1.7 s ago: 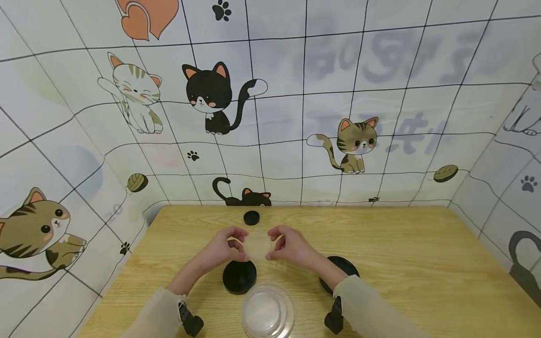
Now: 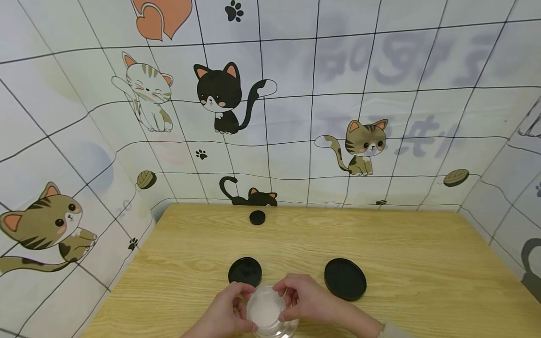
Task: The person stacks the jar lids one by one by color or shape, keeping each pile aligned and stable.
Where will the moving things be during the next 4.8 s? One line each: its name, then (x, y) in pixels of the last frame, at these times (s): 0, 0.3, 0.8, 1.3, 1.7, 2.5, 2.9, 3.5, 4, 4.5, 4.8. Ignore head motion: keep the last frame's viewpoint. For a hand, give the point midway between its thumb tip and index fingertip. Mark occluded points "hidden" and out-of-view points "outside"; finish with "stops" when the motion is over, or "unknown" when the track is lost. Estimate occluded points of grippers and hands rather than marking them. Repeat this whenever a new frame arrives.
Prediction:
left hand: (261, 311) (260, 313) (261, 312) (256, 304) (258, 300) (286, 294) (304, 274) (329, 261) (333, 268) (332, 274) (332, 276)
right hand: (279, 306) (278, 307) (279, 308) (281, 300) (283, 300) (301, 292) (322, 281) (356, 272) (362, 277) (361, 283) (358, 284)

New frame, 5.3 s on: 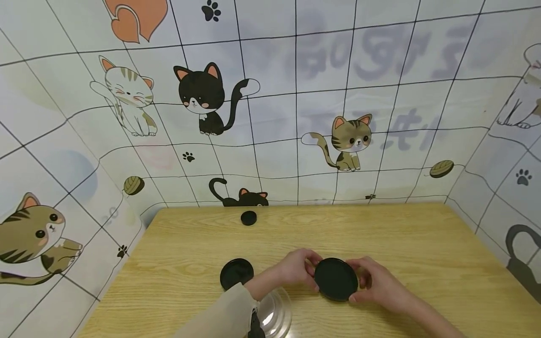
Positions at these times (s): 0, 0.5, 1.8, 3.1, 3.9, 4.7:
large black lid: (336, 279) (335, 290) (330, 303) stops
medium black lid: (237, 274) (237, 274) (237, 274) (237, 274) (237, 273) (292, 259)
left hand: (324, 277) (323, 289) (293, 268) (228, 274) (231, 274) (285, 261)
right hand: (349, 281) (350, 293) (342, 281) (259, 265) (253, 270) (307, 258)

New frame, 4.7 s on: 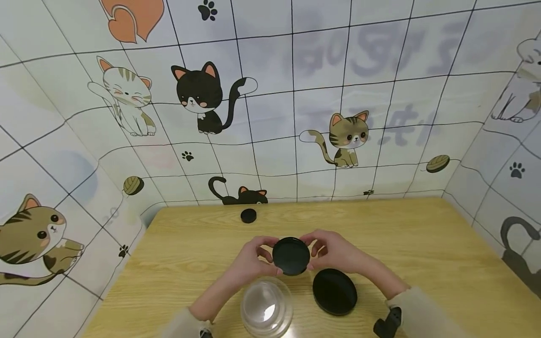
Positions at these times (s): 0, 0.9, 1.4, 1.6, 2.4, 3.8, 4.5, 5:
medium black lid: (291, 255) (331, 281) (334, 287) (333, 288) stops
left hand: (284, 257) (324, 282) (327, 288) (326, 289) (322, 283) (244, 219) (244, 214) (248, 219)
right hand: (306, 254) (346, 280) (348, 286) (347, 289) (345, 287) (272, 216) (257, 213) (257, 218)

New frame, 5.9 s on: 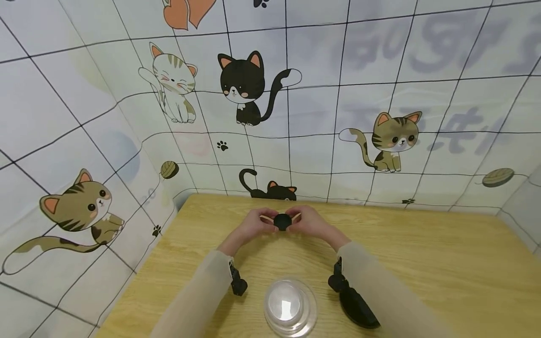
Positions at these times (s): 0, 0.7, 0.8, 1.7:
small black lid: (282, 222) (316, 237) (324, 242) (359, 283)
left hand: (282, 223) (315, 239) (321, 244) (358, 285)
right hand: (289, 223) (325, 240) (332, 244) (367, 285)

